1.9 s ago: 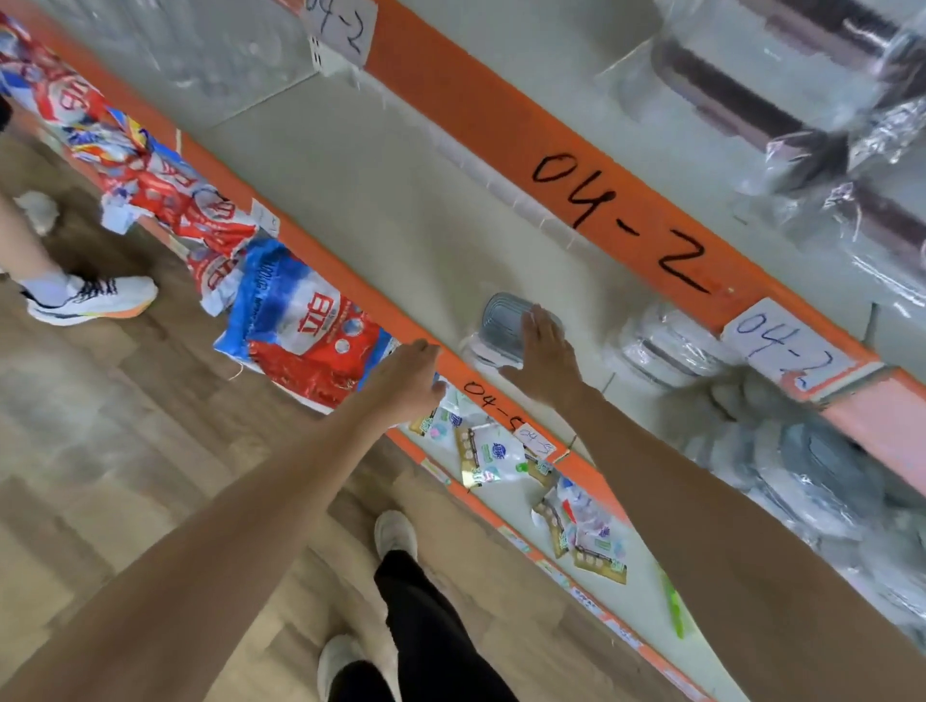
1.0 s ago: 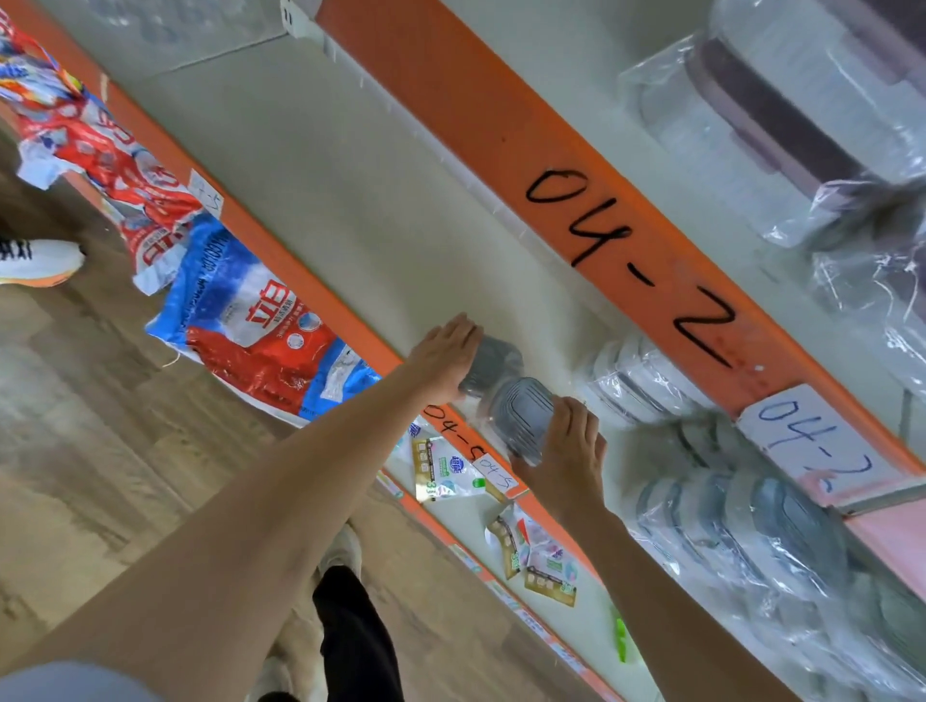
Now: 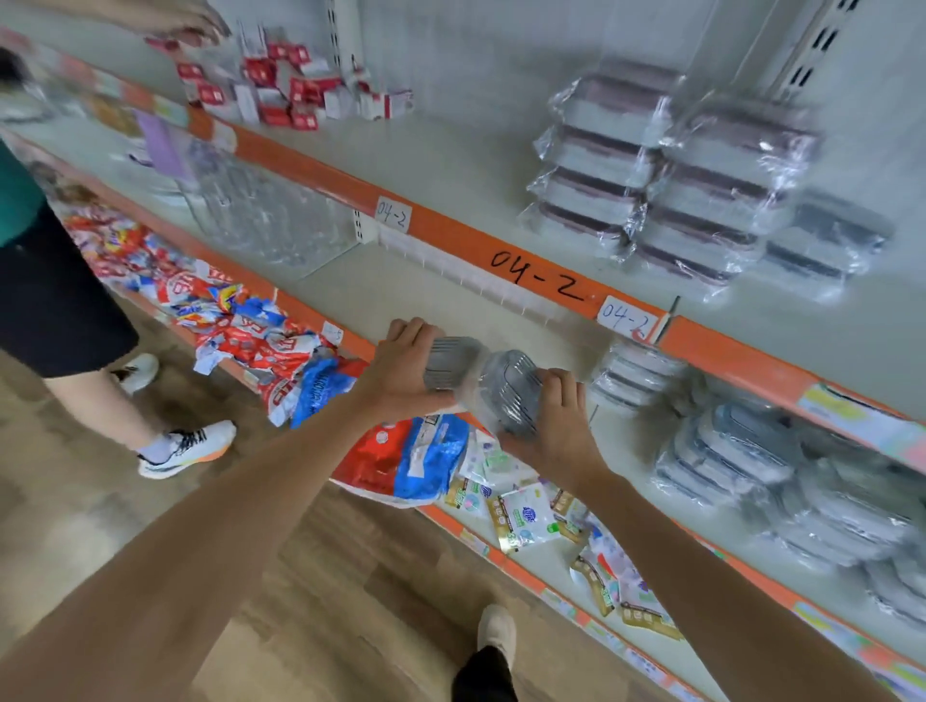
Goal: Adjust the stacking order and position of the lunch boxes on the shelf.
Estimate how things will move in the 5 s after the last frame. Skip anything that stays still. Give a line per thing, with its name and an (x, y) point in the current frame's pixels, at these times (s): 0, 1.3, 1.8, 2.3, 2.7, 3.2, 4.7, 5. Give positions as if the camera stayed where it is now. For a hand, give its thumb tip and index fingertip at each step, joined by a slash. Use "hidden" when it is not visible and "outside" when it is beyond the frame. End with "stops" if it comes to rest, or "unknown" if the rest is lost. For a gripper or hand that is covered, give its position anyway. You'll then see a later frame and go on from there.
blue-lidded lunch box: (508, 392) outside (843, 307) outside outside (850, 184) (832, 216) (832, 216)
blue-lidded lunch box: (450, 366) (832, 334) (825, 358) (844, 339) (840, 345) (887, 244) (874, 157) (868, 157)
left hand: (461, 393)/(436, 345) (839, 352)/(807, 291) (822, 354)/(804, 308) (865, 348)/(854, 265) (852, 361)/(874, 289) outside (909, 176)/(921, 170) (843, 301)/(850, 285)
right hand: (500, 430)/(533, 376) outside (882, 329)/(884, 272) outside outside outside/(896, 161) outside (894, 326)/(909, 293)

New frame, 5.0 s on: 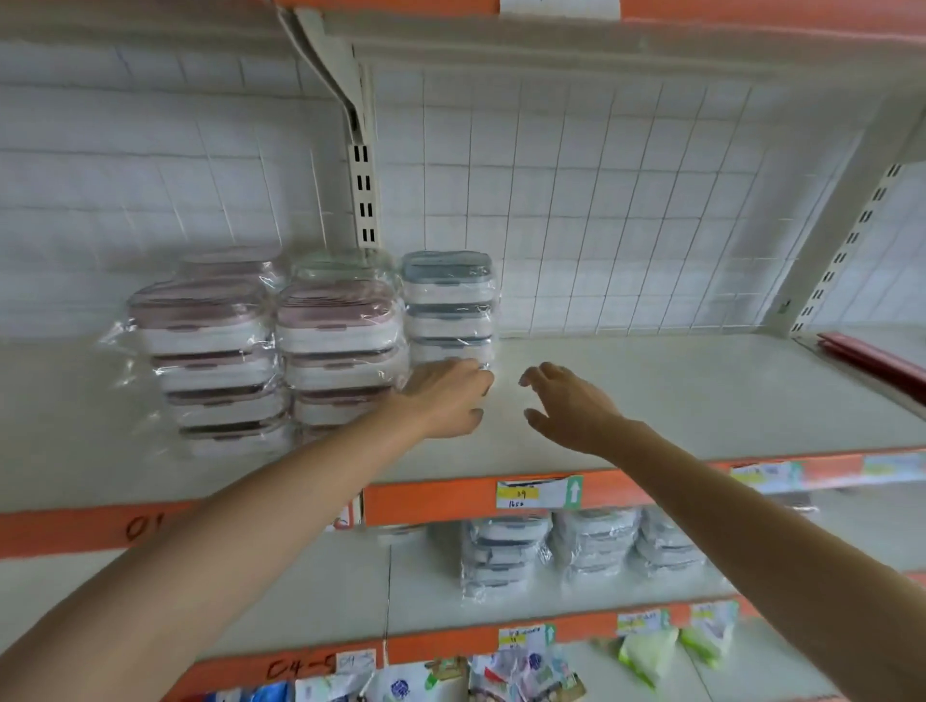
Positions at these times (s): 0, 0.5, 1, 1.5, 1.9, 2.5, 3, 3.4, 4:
blue-lidded lunch box: (508, 528) (508, 528) (508, 528) (508, 528) (498, 547) (580, 610) (608, 643) (681, 582) (632, 442)
blue-lidded lunch box: (503, 553) (503, 553) (503, 553) (503, 553) (508, 543) (515, 529) (509, 582) (575, 570) (556, 480)
left hand: (482, 403)/(481, 385) (541, 573)/(527, 561) (497, 600)/(486, 572) (472, 541)/(477, 546) (461, 577)/(459, 575) (515, 568)/(509, 502) (519, 631)/(505, 553) (587, 639)/(573, 537) (581, 532)/(549, 456)
right hand: (523, 404)/(520, 372) (584, 565)/(571, 534) (548, 620)/(546, 568) (534, 562)/(538, 518) (502, 580)/(513, 502) (588, 653)/(599, 578) (617, 694)/(623, 600) (695, 648)/(712, 555) (636, 475)/(655, 427)

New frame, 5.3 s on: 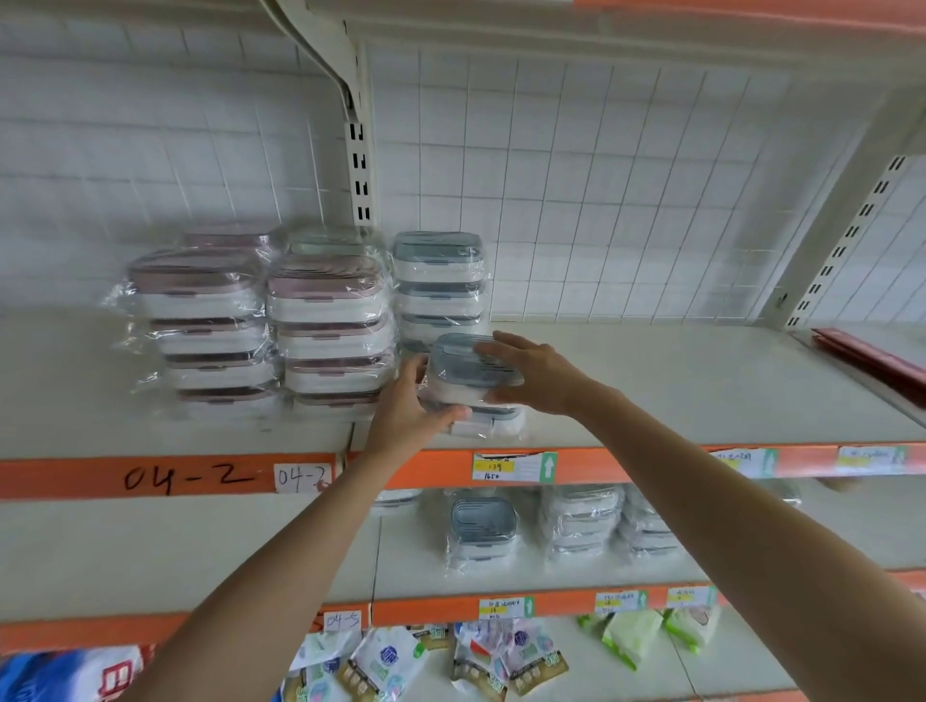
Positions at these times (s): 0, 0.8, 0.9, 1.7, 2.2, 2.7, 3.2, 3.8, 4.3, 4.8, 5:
blue-lidded lunch box: (473, 368) (442, 358) (444, 356) (452, 366) stops
blue-lidded lunch box: (485, 417) (451, 401) stops
blue-lidded lunch box: (483, 522) (483, 522) (483, 522) (483, 522) (483, 518) (466, 543) (531, 606) (573, 639) (604, 553) (600, 376) (595, 321)
blue-lidded lunch box: (482, 556) (482, 556) (482, 556) (482, 556) (482, 556) (482, 556) (488, 558) (512, 564) (511, 541) (478, 357) (465, 307)
left hand: (471, 409)/(438, 354) (400, 402)/(406, 389) (423, 400)/(425, 393) (501, 569)/(498, 548) (452, 571)/(453, 552) (451, 568)/(448, 554) (468, 593)/(470, 539) (515, 601)/(499, 534) (522, 584)/(499, 487) (501, 384)/(477, 321) (482, 324)/(468, 280)
right hand: (483, 395)/(475, 342) (468, 395)/(447, 327) (468, 395)/(449, 328) (547, 588)/(541, 548) (488, 553)/(499, 503) (481, 563)/(489, 511) (531, 647)/(557, 596) (578, 687)/(603, 620) (625, 624)/(646, 537) (621, 424)/(633, 350) (601, 360)/(628, 301)

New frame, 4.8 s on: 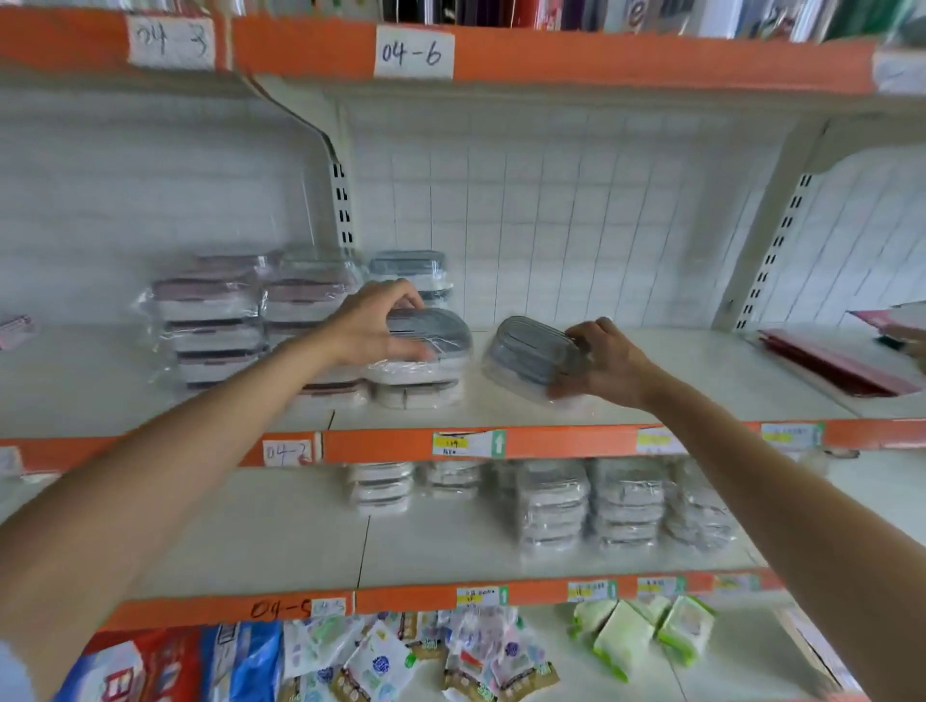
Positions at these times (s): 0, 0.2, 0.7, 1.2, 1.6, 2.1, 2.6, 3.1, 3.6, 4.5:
blue-lidded lunch box: (532, 359) (532, 317) (462, 280) (418, 300) (420, 300) (413, 296) stops
blue-lidded lunch box: (424, 340) (421, 306) (419, 325) (420, 332) stops
left hand: (439, 359)/(426, 314) (433, 318)/(424, 284) (410, 329)/(397, 287) (401, 324)/(399, 261) (408, 328)/(403, 269) (496, 438)/(490, 428) (544, 532)/(537, 511) (529, 528)/(511, 505) (522, 536)/(507, 512) (532, 540)/(523, 512)
right hand: (546, 395)/(561, 338) (533, 346)/(559, 299) (470, 294)/(476, 256) (429, 305)/(421, 273) (432, 304)/(432, 267) (536, 417)/(534, 396) (593, 541)/(589, 508) (570, 527)/(573, 498) (570, 509)/(558, 491) (565, 508)/(564, 468)

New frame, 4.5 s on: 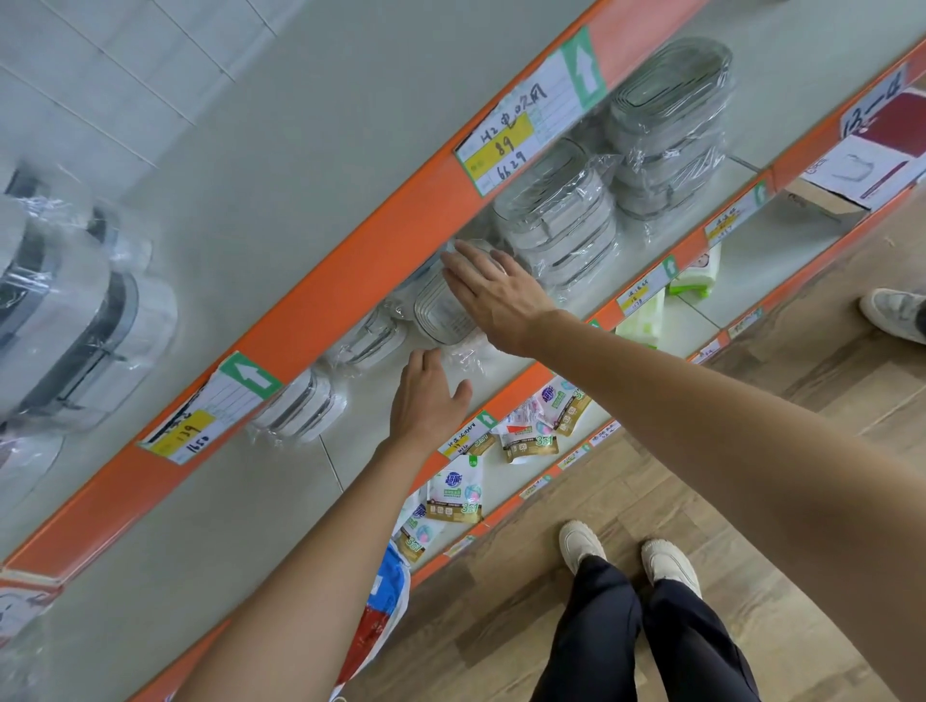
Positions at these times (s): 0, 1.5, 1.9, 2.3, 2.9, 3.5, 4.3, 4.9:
grey-green-lidded lunch box: (454, 301) (569, 323) (548, 327) (363, 170) (387, 74) outside (181, 78) (130, 104)
grey-green-lidded lunch box: hidden (491, 313) (480, 370) (436, 367) (240, 223) (249, 132) (279, 156) (233, 156)
left hand: (463, 376)/(439, 346) (503, 366)/(469, 290) (520, 426)/(462, 339) (470, 440)/(341, 291) (292, 261)/(179, 183) (285, 174)/(185, 135) (272, 173)/(162, 154) (211, 216)/(133, 160)
right hand: (480, 306)/(448, 257) (590, 375)/(597, 280) (573, 382)/(575, 268) (425, 280)/(407, 31) (387, 125)/(370, 29) (379, 17)/outside (241, 109)/(158, 52) (221, 154)/(109, 84)

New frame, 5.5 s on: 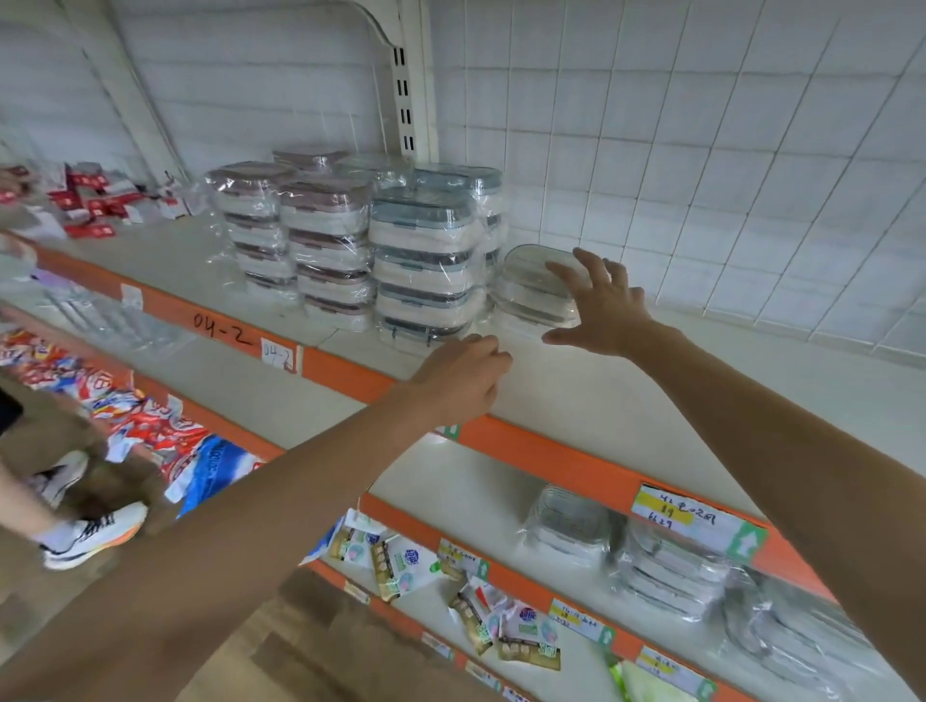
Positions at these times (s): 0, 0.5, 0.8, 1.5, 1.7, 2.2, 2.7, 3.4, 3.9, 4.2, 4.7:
grey-green-lidded lunch box: (569, 520) (569, 520) (569, 520) (569, 517) (561, 514) (557, 505) (519, 518) (561, 609) (588, 636) (578, 648) (521, 595)
grey-green-lidded lunch box: (563, 551) (563, 551) (563, 551) (563, 551) (563, 551) (563, 551) (563, 551) (529, 536) (535, 538) (513, 561) (429, 518)
left hand: (487, 378)/(495, 368) (456, 449)/(470, 432) (431, 540)/(448, 522) (475, 570)/(482, 547) (482, 576)/(492, 552) (477, 562)/(484, 540) (471, 569)/(481, 546) (502, 562)/(511, 526) (515, 563)/(528, 503) (494, 589)/(498, 522) (414, 553)/(426, 466)
right hand: (544, 336)/(552, 261) (502, 463)/(497, 415) (493, 582)/(494, 525) (548, 571)/(577, 518) (528, 583)/(554, 531) (547, 548)/(569, 497) (510, 543)/(533, 498) (554, 665)/(583, 593) (575, 670)/(609, 601) (564, 682)/(600, 611) (505, 643)/(546, 550)

